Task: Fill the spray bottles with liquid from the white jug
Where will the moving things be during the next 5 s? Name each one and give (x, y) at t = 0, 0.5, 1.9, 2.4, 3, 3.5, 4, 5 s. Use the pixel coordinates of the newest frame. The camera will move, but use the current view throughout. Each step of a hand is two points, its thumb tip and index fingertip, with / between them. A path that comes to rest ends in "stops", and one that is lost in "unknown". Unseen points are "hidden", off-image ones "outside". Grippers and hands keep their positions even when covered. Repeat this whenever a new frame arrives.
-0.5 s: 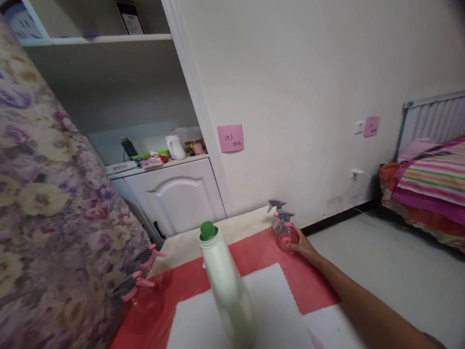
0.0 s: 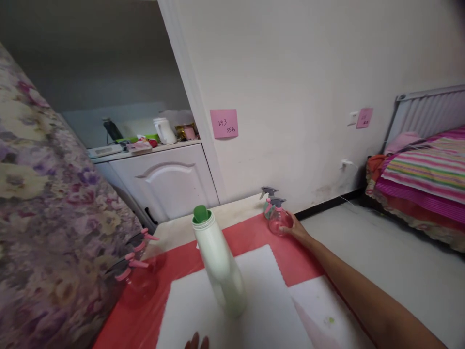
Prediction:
clear pink spray bottle body: (141, 282) (141, 282) hidden hidden outside outside outside outside
gray and pink spray head with tube: (121, 269) (121, 269) hidden hidden outside outside outside outside
right hand: (281, 228)/(284, 211) (291, 322)/(284, 299) unknown

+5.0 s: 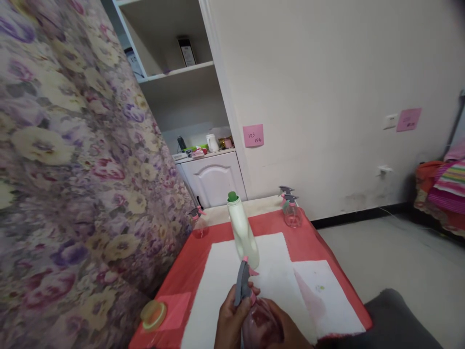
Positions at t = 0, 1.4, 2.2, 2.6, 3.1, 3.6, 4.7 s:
clear pink spray bottle body: (260, 327) (263, 321) (261, 330) (255, 328) (259, 326) (258, 321) (258, 317)
gray and pink spray head with tube: (244, 281) (246, 280) (246, 279) (238, 276) (236, 275) (233, 276) (228, 274)
left hand: (248, 296)/(251, 286) (255, 299)/(251, 285) (243, 285)/(246, 275) (233, 282)/(236, 273) (230, 289)/(235, 272) (240, 293)/(244, 283) (237, 285)/(237, 276)
right hand: outside/(253, 302) outside/(260, 296) outside/(253, 310) (274, 319)/(251, 324) (278, 320)/(257, 313) (279, 323)/(256, 317) (279, 330)/(259, 305)

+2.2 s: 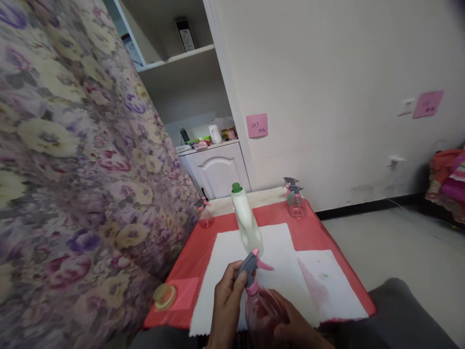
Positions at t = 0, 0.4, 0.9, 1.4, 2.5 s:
clear pink spray bottle body: (264, 313) (259, 311) (262, 309) (261, 305) (261, 301)
gray and pink spray head with tube: (250, 267) (242, 263) (240, 262) (237, 263) (232, 261)
left hand: (247, 272)/(250, 263) (237, 269)/(240, 260) (235, 276)/(239, 260) (244, 279)/(248, 270) (241, 271)/(241, 263)
right hand: (279, 338)/(257, 294) (277, 303)/(255, 307) (281, 304)/(260, 297) (282, 306)/(260, 301) (282, 313)/(262, 290)

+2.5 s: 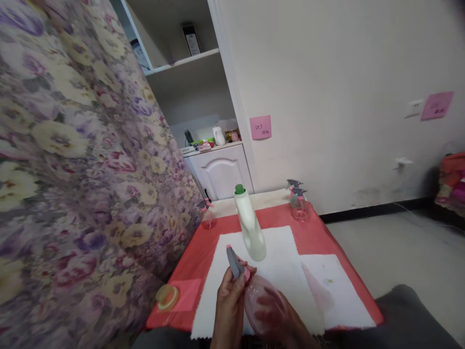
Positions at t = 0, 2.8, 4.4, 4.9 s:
clear pink spray bottle body: (264, 305) hidden (234, 274) (235, 274)
gray and pink spray head with tube: (235, 264) (214, 253) stops
white jug with green spout: (250, 224) (250, 224) (248, 227) (280, 256)
left hand: (244, 274)/(245, 266) (219, 276)/(219, 265) (234, 278)/(228, 262) (234, 274)/(231, 260)

